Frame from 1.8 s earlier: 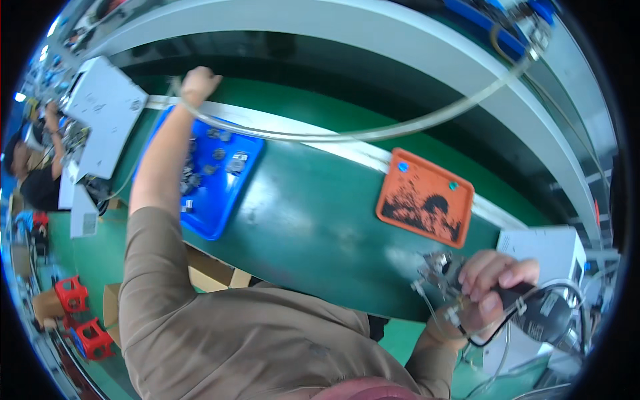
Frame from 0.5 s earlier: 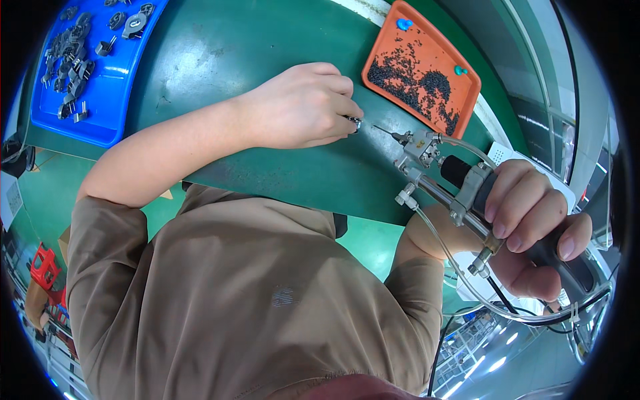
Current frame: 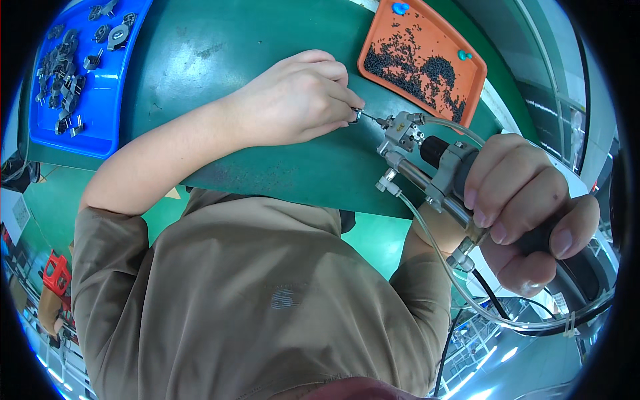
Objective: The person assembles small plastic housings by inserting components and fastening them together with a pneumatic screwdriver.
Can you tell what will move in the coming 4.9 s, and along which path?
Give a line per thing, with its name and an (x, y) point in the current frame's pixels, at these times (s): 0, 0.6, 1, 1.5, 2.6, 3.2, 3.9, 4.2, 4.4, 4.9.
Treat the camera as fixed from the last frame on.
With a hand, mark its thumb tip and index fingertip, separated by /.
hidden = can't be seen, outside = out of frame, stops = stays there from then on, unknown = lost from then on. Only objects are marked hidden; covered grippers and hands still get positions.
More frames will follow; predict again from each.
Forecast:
pneumatic screwdriver: (480, 185) (471, 179) (469, 182) (465, 158) (481, 196) (459, 192) (491, 232) (523, 265) (522, 258) (522, 291)
small dark plastic housing: (356, 113) (355, 114) (355, 115) (358, 111) (356, 114) (357, 113) (358, 115) (334, 79) (117, 20) hidden
left hand: (342, 124)/(348, 115) (338, 123)/(343, 113) (339, 125)/(346, 114) (342, 120)/(347, 111) (336, 118)/(347, 112) (338, 120)/(346, 112) (337, 121)/(330, 116) (309, 91)/(311, 85) (110, 31)/(110, 20) unknown
right hand: (530, 301)/(556, 250) (520, 304)/(552, 251) (517, 303)/(548, 256) (558, 241)/(561, 202) (543, 312)/(567, 259) (514, 324)/(544, 264) (449, 251)/(513, 226) (538, 332)/(555, 299) (524, 330)/(551, 289) (490, 343)/(541, 306)

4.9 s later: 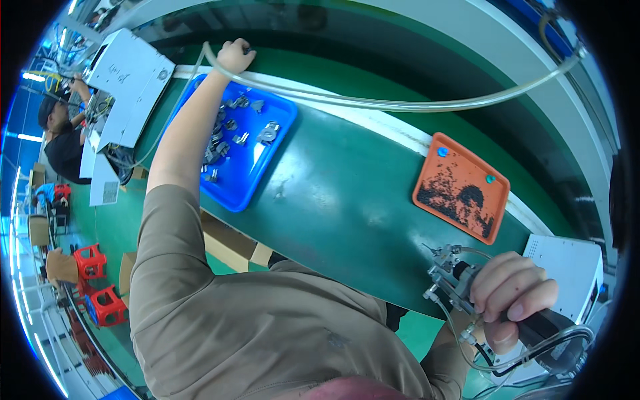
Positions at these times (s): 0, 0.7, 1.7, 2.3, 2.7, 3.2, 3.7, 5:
pneumatic screwdriver: (495, 298) (483, 258) (458, 236) (483, 253) (476, 255) (456, 247) (450, 247) (472, 257)
left hand: (253, 52)/(246, 46) (395, 232)/(399, 227) stops
right hand: (481, 345)/(516, 308) (523, 313)/(528, 275) (487, 284)/(494, 250) (523, 288)/(528, 255) (518, 293)/(519, 256) (501, 291)/(498, 253) (491, 297)/(491, 258) (471, 286)/(497, 258)

